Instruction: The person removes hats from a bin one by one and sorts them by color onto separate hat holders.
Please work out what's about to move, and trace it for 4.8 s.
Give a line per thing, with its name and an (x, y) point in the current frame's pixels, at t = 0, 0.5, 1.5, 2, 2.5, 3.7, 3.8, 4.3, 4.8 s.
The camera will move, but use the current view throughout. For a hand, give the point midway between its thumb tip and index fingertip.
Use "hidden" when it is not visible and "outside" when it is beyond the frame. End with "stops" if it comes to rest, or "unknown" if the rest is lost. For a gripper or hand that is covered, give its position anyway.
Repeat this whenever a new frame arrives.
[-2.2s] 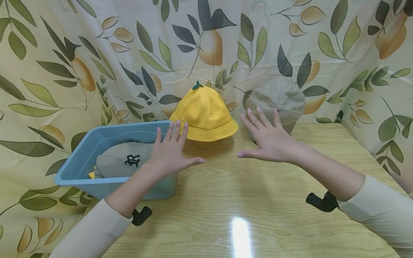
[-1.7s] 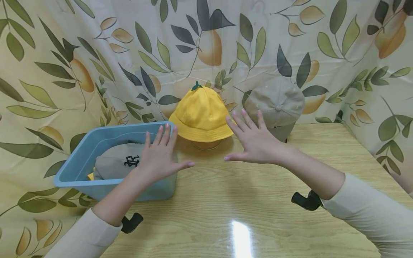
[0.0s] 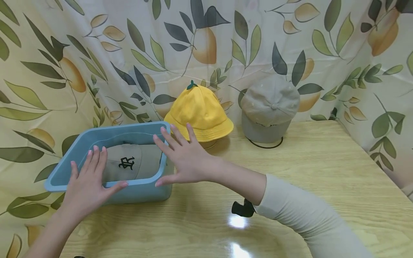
blue plastic bin: (112, 163) (112, 163) (115, 162) (118, 162) (123, 163) (136, 165) (138, 166) (146, 167) (155, 168)
gray baseball cap with black R: (125, 162) (125, 162) (127, 161) (128, 161) (130, 162) (141, 166) (142, 166) (150, 168) (158, 169)
left hand: (123, 165) (97, 168) (92, 175) (96, 176) (101, 177) (114, 181) (115, 181) (122, 182) (132, 184)
right hand: (162, 159) (144, 171) (142, 179) (146, 179) (151, 181) (166, 183) (168, 184) (176, 186) (188, 187)

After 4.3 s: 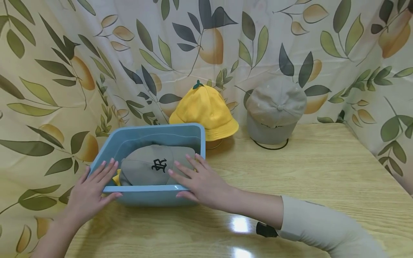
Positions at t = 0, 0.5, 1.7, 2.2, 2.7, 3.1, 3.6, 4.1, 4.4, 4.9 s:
blue plastic bin: (152, 165) (161, 166) (186, 165) (197, 165) (213, 165) (226, 164) (240, 164) (250, 162) stops
gray baseball cap with black R: (156, 165) (164, 166) (190, 166) (200, 166) (216, 165) (228, 165) (243, 165) (251, 163) stops
left hand: (128, 179) (138, 181) (165, 182) (178, 181) (195, 180) (209, 179) (228, 178) (238, 179) (235, 173) (237, 143)
right hand: (181, 184) (192, 185) (225, 185) (238, 183) (256, 182) (271, 181) (289, 181) (299, 180) stops

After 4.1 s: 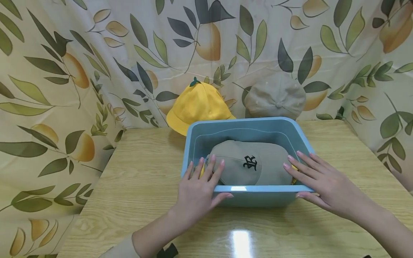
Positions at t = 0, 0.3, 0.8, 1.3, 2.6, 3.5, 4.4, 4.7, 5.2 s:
gray baseball cap with black R: (249, 163) (249, 163) (249, 163) (249, 163) (248, 161) (249, 143) (261, 136) (269, 122) (279, 79)
left hand: (236, 179) (233, 173) (235, 143) (244, 132) (240, 151) (240, 124) (247, 106) (261, 116) (278, 118)
right hand: (298, 180) (298, 179) (298, 180) (297, 181) (297, 181) (306, 156) (314, 147) (320, 137) (328, 102)

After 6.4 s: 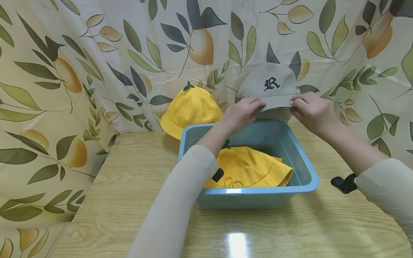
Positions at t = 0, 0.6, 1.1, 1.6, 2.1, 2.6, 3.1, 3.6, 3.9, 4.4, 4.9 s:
gray baseball cap with black R: (270, 86) (271, 96) stops
yellow bucket hat: (245, 168) (245, 168) (245, 168) (245, 168) (245, 168) (245, 172) (244, 170) (239, 164) (233, 161) (231, 154) (223, 142)
left hand: (267, 110) (269, 125) (269, 131) (272, 151) (276, 161) (271, 166) (259, 162) (250, 147) (244, 138) (234, 125) (222, 113)
right hand: (299, 103) (296, 124) (294, 147) (293, 176) (292, 185) (293, 186) (293, 186) (291, 185) (290, 184) (278, 148) (259, 131)

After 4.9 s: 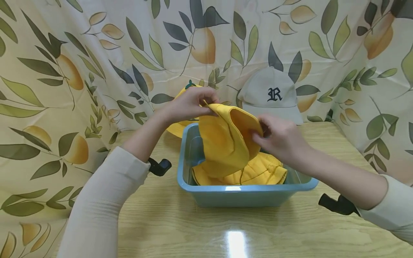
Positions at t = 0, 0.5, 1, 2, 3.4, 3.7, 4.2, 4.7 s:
yellow bucket hat: (229, 139) (232, 112) (231, 111) (225, 93) (147, 38) (147, 45) (170, 69) (191, 88)
left hand: (224, 112) (214, 105) (223, 116) (192, 126) (110, 65) (114, 74) (140, 91) (166, 106)
right hand: (261, 130) (263, 92) (263, 86) (280, 82) (216, 46) (210, 55) (223, 71) (236, 94)

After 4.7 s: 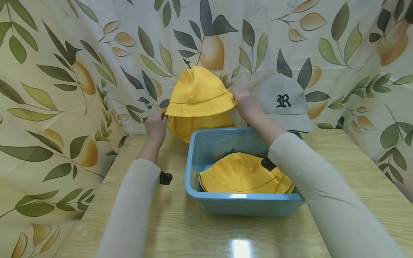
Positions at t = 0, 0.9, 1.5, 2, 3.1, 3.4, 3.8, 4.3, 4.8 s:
yellow bucket hat: (199, 93) (205, 110) (204, 110) (205, 110) (206, 106) stops
left hand: (174, 111) (184, 129) (188, 131) (197, 132) (226, 130) (244, 126) (267, 131) (277, 146) (279, 157)
right hand: (244, 99) (244, 115) (244, 122) (247, 125) (269, 153) (282, 164) (297, 178) (301, 188) (300, 189)

